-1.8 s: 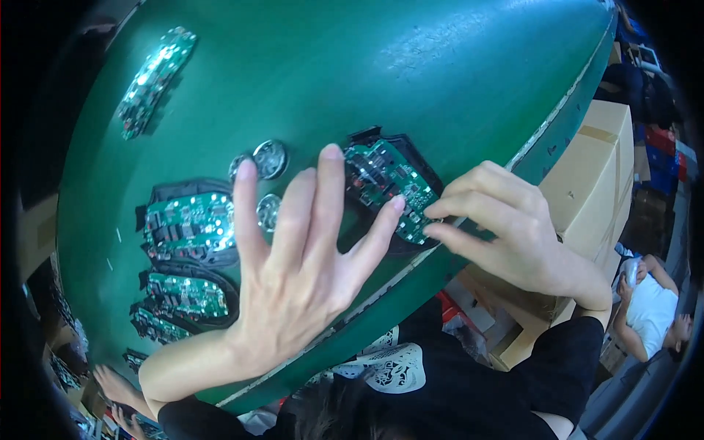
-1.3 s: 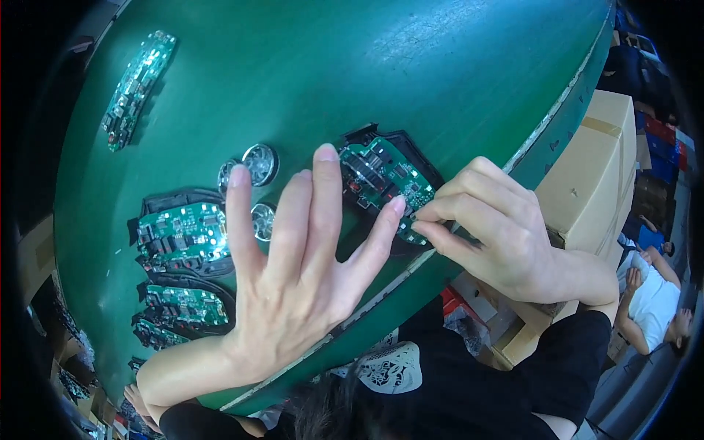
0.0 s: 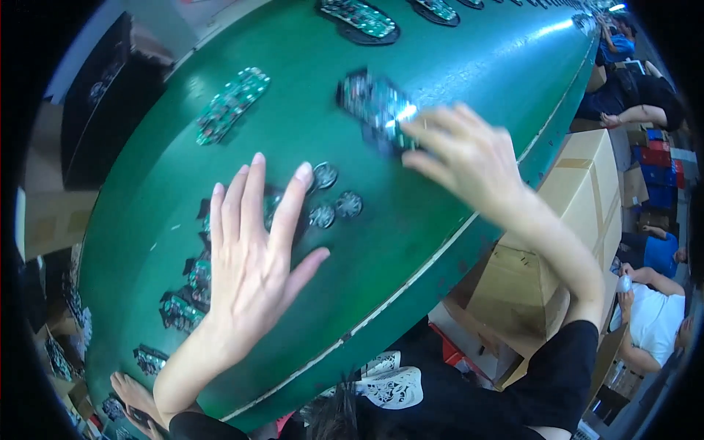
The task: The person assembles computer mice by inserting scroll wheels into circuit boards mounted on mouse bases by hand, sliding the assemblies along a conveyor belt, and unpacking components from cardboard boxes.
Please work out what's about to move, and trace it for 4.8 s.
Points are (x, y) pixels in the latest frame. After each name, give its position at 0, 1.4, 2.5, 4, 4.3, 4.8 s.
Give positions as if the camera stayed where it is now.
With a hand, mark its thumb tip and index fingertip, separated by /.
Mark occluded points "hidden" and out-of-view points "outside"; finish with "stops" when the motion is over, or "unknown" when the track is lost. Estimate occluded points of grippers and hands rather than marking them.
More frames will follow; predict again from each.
black mouse base with green circuit board: (377, 108) (352, 47) stops
black mouse base with green circuit board: (211, 220) (211, 220) (211, 220) (229, 212) (244, 239) (321, 306)
loose green circuit board: (232, 106) (153, 139) (116, 346) stops
black scroll wheel: hidden (441, 127) (290, 199) (314, 229) (304, 266) (318, 279)
left hand: (305, 255)/(304, 172) (169, 145)/(162, 125) (258, 309)/(235, 264) (230, 226)/(202, 179) (259, 269)/(231, 222) (298, 335)/(319, 305)
right hand: (411, 161)/(407, 130) (436, 138)/(430, 124) (292, 199)/(300, 184) (313, 230)/(325, 222) (314, 278)/(302, 258) (337, 281)/(303, 269)

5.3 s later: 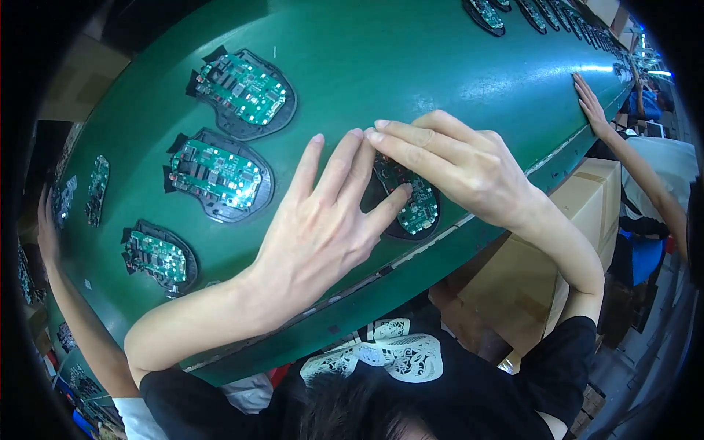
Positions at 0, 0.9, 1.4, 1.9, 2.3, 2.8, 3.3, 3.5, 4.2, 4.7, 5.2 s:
black mouse base with green circuit board: (407, 192) (413, 176) (420, 170) (423, 168) (397, 184) (396, 182) (412, 181) (414, 180) (409, 182) (404, 36) outside
black scroll wheel: (415, 148) (401, 152) (408, 146) (388, 170) (372, 188) (371, 192) (378, 193) (381, 190) (383, 87) (383, 24) hidden
left hand: (356, 233)/(400, 186) (363, 220)/(405, 173) (364, 218)/(410, 174) (373, 205)/(417, 167) (337, 234)/(396, 197) (339, 233)/(402, 202) (344, 229)/(408, 204) (347, 226)/(411, 201) (295, 228)/(376, 158) (213, 210)/(235, 95) (183, 170)/(185, 95)
right hand: (415, 166)/(382, 132) (419, 168)/(393, 130) (427, 153)/(401, 120) (436, 164)/(417, 128) (432, 220)/(437, 206) (430, 223)/(432, 209) (454, 228)/(450, 207) (451, 227)/(445, 208) (464, 224)/(451, 197) (416, 95)/(404, 65) (386, 99)/(344, 76)

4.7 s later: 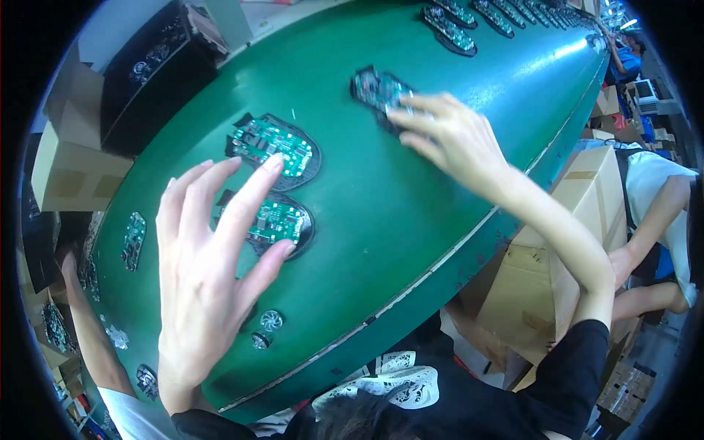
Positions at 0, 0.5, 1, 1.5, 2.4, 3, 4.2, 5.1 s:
black mouse base with green circuit board: (451, 32) (451, 32) (454, 22) (448, 19) (416, 21) (416, 21) hidden hidden
black mouse base with green circuit board: (384, 97) (393, 42) stops
black mouse base with green circuit board: (275, 148) (275, 148) (275, 148) (275, 148) (275, 148) (352, 161) (390, 261) (391, 255)
black scroll wheel: (271, 321) (271, 321) (271, 321) hidden hidden (368, 252) hidden (366, 237)
left hand: (250, 252)/(262, 166) (224, 222)/(224, 165) (247, 266)/(241, 213) (334, 250)/(340, 200) (212, 190)/(210, 144) (340, 196)/(342, 146) (353, 312)/(377, 264) (358, 305)/(385, 261)
right hand: (405, 142)/(391, 118) (376, 155)/(340, 141) (433, 45)/(443, 38) (451, 36)/(455, 24) (268, 312)/(257, 290) (370, 261)/(361, 206) (390, 243)/(336, 222) (406, 259)/(375, 235)

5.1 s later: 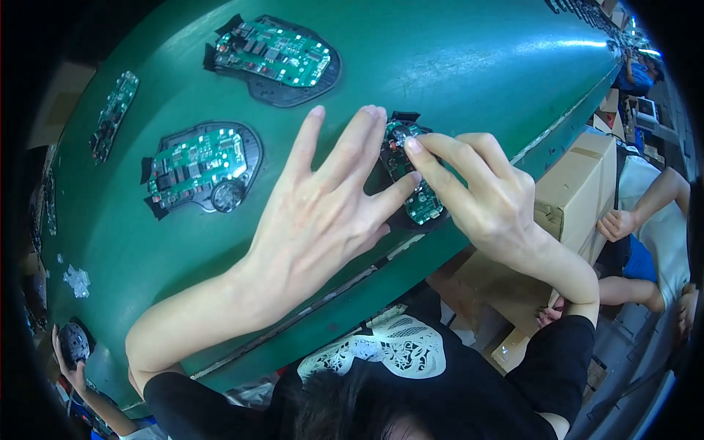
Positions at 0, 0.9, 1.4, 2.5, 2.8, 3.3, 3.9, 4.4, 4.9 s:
black mouse base with green circuit board: (412, 170) (388, 185) (400, 178) (441, 259) (419, 262) (395, 255) (384, 284) (378, 261) outside
black scroll wheel: (403, 137) (359, 186) (372, 175) (397, 230) (393, 230) (387, 231) (381, 231) (381, 206) outside
left hand: (364, 227)/(409, 175) (335, 244)/(388, 200) (334, 236)/(396, 190) (435, 236)/(482, 139) (410, 217)/(431, 115) (401, 223)/(411, 105) (401, 286)/(364, 134) (392, 256)/(358, 117) (251, 172)/(150, 16)
right hand: (434, 175)/(412, 138) (422, 220)/(433, 208) (442, 203)/(439, 176) (447, 242)/(447, 204) (429, 247)/(420, 214) (413, 255)/(400, 222) (420, 260)/(406, 198) (407, 236)/(396, 192) outside

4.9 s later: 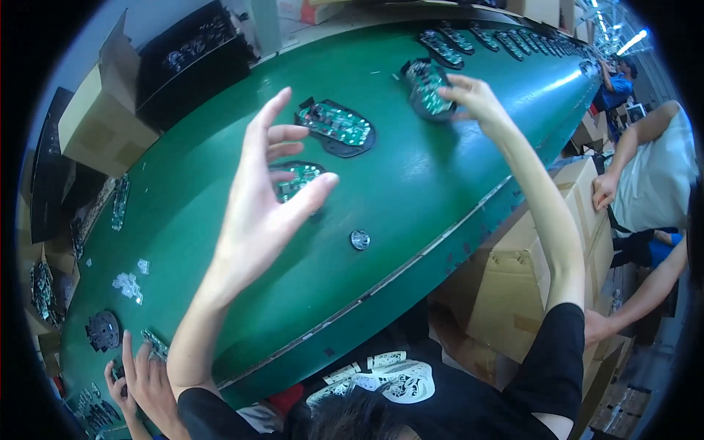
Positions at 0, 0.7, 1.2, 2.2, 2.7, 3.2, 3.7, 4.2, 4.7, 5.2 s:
black mouse base with green circuit board: (429, 90) (348, 182) (343, 234) (421, 81) (389, 66) (381, 62) (383, 68) (389, 76) (375, 92) (359, 113)
black mouse base with green circuit board: (336, 126) (336, 126) (336, 126) (336, 126) (336, 126) (336, 126) (336, 126) (347, 117) (321, 146) (305, 170)
black mouse base with green circuit board: (295, 183) (295, 183) (295, 183) (295, 183) (298, 185) (220, 234) stops
black scroll wheel: (421, 73) (329, 181) (332, 216) hidden hidden hidden hidden hidden (371, 76) (369, 97)
left hand: (329, 182)/(281, 97) (356, 188)/(332, 116) (351, 215)/(351, 148) (287, 211)/(299, 174) (313, 218)/(327, 177) (223, 272)/(232, 234) (308, 166)/(322, 123) (352, 140)/(360, 106) (309, 162)/(336, 133) (331, 132)/(365, 111)
right hand: (432, 90)/(443, 78) (387, 184)/(377, 160) (370, 223)/(371, 221) (421, 74)/(420, 75) (405, 57)/(402, 52) (401, 68)/(386, 50) (392, 68)/(370, 42) (419, 91)/(395, 62) (394, 97)/(385, 75) (399, 111)/(371, 86)

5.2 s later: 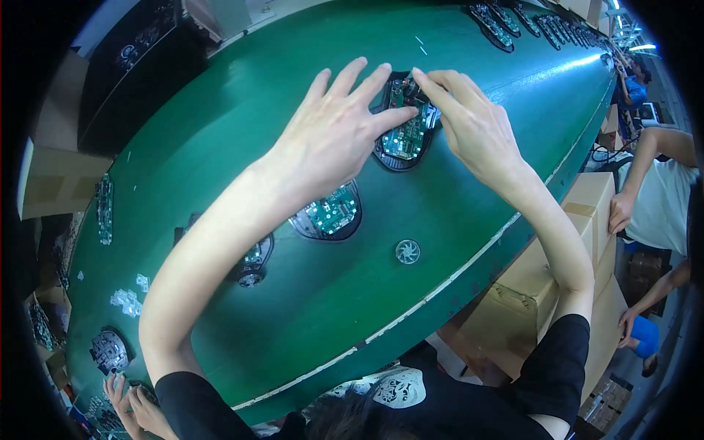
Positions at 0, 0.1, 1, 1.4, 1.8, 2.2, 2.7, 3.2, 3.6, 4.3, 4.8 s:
black mouse base with green circuit board: (404, 121) (407, 121) (430, 137) (432, 137) (457, 35) (474, 58) (474, 58) (474, 58) (474, 58) hidden hidden
black mouse base with green circuit board: (328, 206) (328, 206) (328, 206) (328, 206) (328, 206) (328, 206) (365, 167) (370, 158) (394, 268) (409, 273) (419, 272)
black scroll wheel: (409, 88) (412, 87) (420, 102) (421, 100) hidden hidden hidden hidden hidden hidden hidden
black scroll wheel: (408, 252) (408, 252) (408, 252) (408, 252) (408, 252) (408, 252) (444, 219) (464, 218) (426, 236) (397, 255) (412, 250)
left hand: (359, 129)/(404, 108) (360, 127)/(409, 108) (386, 169)/(426, 131) (383, 166)/(424, 116) (286, 214)/(306, 152) (260, 233)/(270, 187) (368, 203)/(370, 133) (357, 180)/(364, 123) (369, 305)/(404, 263) (362, 306)/(400, 272) (378, 307)/(414, 273)
right hand: (443, 112)/(415, 76) (447, 109)/(417, 72) (462, 151)/(436, 128) (432, 189)/(436, 139) (458, 67)/(459, 38) (481, 160)/(467, 120) (437, 233)/(430, 214) (465, 224)/(446, 204) (436, 245)/(422, 212) (398, 267)/(399, 248) (423, 262)/(405, 234)

